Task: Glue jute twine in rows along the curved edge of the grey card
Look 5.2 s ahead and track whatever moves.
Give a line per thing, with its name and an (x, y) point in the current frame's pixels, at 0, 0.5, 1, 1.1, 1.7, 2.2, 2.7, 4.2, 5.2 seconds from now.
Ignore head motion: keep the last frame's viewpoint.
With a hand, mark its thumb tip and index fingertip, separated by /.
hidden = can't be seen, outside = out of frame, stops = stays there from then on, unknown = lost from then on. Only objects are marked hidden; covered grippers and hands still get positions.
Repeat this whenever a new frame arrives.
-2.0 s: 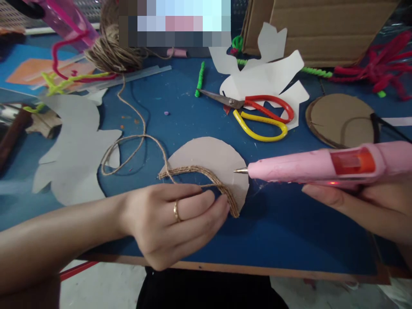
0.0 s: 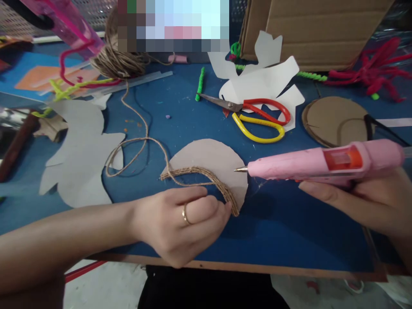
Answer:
pink hot glue gun: (324, 164) (324, 166) (324, 169) (317, 175) (294, 182) (295, 182) (300, 182) (306, 171) (301, 171)
grey crescent card with twine rows: (216, 164) (216, 164) (215, 176) (213, 177) (213, 178) (213, 177) (214, 173) (236, 166) (233, 166)
jute twine strand: (147, 138) (144, 141) (145, 141) (144, 141) (139, 143) (140, 143) (141, 141) (162, 130) (162, 128)
left hand: (219, 217)/(223, 215) (232, 232)/(231, 217) (200, 237)/(218, 242) (207, 248)/(217, 247) (199, 210)/(206, 202) (191, 222)/(205, 207) (192, 195)/(201, 185) (219, 180)/(222, 179) (212, 191)/(213, 187)

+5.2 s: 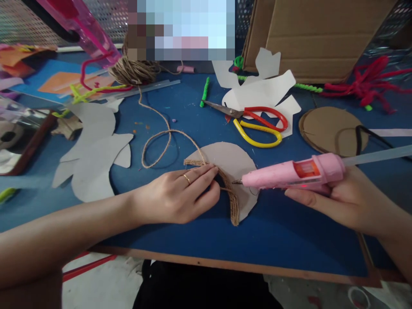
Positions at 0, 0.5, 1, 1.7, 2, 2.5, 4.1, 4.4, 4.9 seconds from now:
pink hot glue gun: (295, 173) (289, 181) (290, 186) (278, 170) (285, 184) (273, 165) (273, 163) (277, 172) (317, 145)
left hand: (212, 189)/(213, 187) (212, 196)/(213, 194) (211, 195)/(212, 194) (212, 197)/(211, 195) (211, 195)/(212, 195) (212, 197)/(211, 196) (211, 197)/(210, 195) (211, 197)/(210, 196) (210, 184)/(212, 183)
right hand: (287, 191)/(271, 185) (287, 196)/(294, 197) (292, 200)/(301, 198) (283, 186)/(296, 188) (290, 197)/(309, 202) (278, 185)/(296, 192) (275, 180)/(277, 180) (284, 185)/(306, 192) (297, 167)/(288, 165)

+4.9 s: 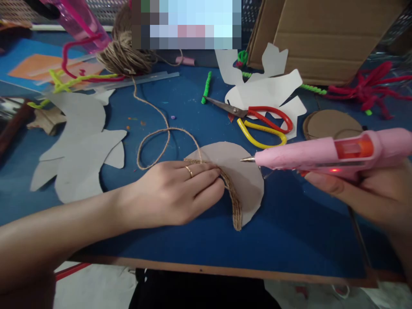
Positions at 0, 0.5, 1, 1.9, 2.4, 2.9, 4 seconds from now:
pink hot glue gun: (335, 153) (338, 152) (335, 145) (304, 154) stops
left hand: (217, 190)/(218, 187) (219, 167)/(224, 171) (219, 167)/(223, 169) (217, 172)/(217, 176) (220, 171)/(218, 174) (217, 171)/(219, 176) (216, 184)/(220, 181)
right hand: (309, 173)/(299, 170) (314, 171)/(300, 168) (307, 164)/(317, 173) (312, 184)/(327, 156) (255, 209)/(243, 189) (247, 209)/(235, 190) (243, 207)/(229, 183)

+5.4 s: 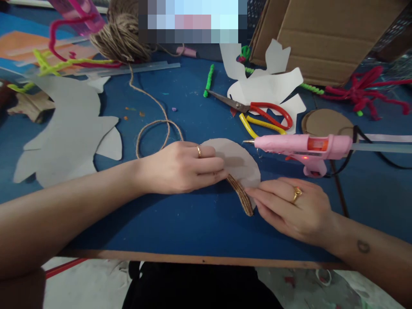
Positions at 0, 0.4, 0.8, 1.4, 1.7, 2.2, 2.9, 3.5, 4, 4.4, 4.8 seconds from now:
grey crescent card with twine rows: (235, 163) (235, 163) (235, 163) (236, 163) (235, 163) (236, 163) (235, 164) (233, 163) (230, 177) (240, 188) (240, 196)
jute twine strand: (168, 121) (168, 121) (168, 122) (168, 121) (168, 121) (167, 121) (167, 122) (165, 117) (163, 119) (165, 129) (165, 130)
left hand: (219, 176)/(221, 175) (220, 176)/(221, 175) (221, 176)/(221, 175) (221, 177)/(220, 175) (218, 176)/(219, 175) (220, 175)/(221, 175) (217, 175)/(228, 173) (208, 172)/(220, 138) (205, 176)/(229, 147) (210, 192)/(237, 165) (205, 198)/(234, 173)
right hand: (257, 199)/(248, 191) (260, 199)/(248, 193) (261, 199)/(248, 192) (257, 204)/(246, 195) (259, 201)/(248, 193) (259, 203)/(249, 194) (259, 204)/(241, 187) (269, 191)/(254, 178) (267, 238)/(242, 230) (272, 240)/(249, 239) (270, 207)/(255, 202)

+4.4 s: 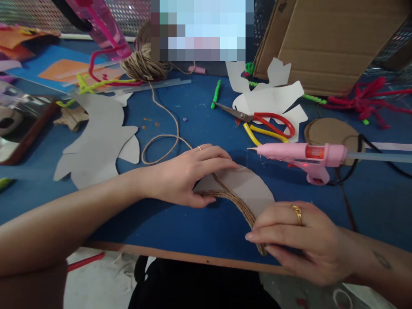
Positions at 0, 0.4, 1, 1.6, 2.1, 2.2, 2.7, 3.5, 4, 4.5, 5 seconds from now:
grey crescent card with twine rows: (243, 191) (242, 199) (239, 192) (238, 190) (237, 190) (237, 190) (237, 190) (237, 210) (239, 214) (238, 218) (239, 218)
jute twine strand: (178, 137) (178, 139) (178, 136) (176, 131) (175, 130) (175, 129) (173, 129) (174, 127) (172, 146) (180, 148) (181, 149)
left hand: (215, 195)/(240, 170) (210, 200)/(237, 177) (213, 179)/(236, 170) (213, 162)/(211, 162) (203, 159)/(203, 166) (200, 159)/(201, 166) (199, 158)/(200, 165) (211, 153)/(218, 156) (218, 208)/(222, 205) (221, 230)/(226, 213) (217, 228)/(223, 225)
right hand: (272, 241)/(250, 239) (271, 211)/(256, 205) (262, 221)/(246, 214) (261, 224)/(239, 216) (260, 222)/(238, 214) (260, 222)/(238, 213) (253, 232)/(243, 218) (225, 277)/(225, 264) (234, 274)/(225, 254) (329, 185)/(347, 184) (298, 170)/(299, 164)

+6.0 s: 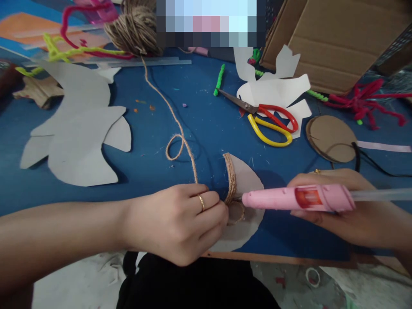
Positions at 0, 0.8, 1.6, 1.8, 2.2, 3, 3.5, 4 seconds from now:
pink hot glue gun: (298, 198) (297, 199) (297, 186) (294, 182) (289, 169) (277, 146) (278, 149) (278, 150)
left hand: (221, 227)/(218, 225) (220, 226)/(217, 224) (221, 224)/(222, 218) (223, 223)/(225, 216) (221, 221)/(226, 218) (221, 222)/(226, 216) (221, 223)/(226, 218) (222, 223)/(227, 214)
right hand: (292, 209)/(294, 206) (298, 205)/(305, 207) (298, 196)/(313, 199) (297, 192)/(309, 195) (292, 180)/(301, 179) (280, 162)/(288, 160) (281, 165)/(273, 156) (284, 165)/(277, 156)

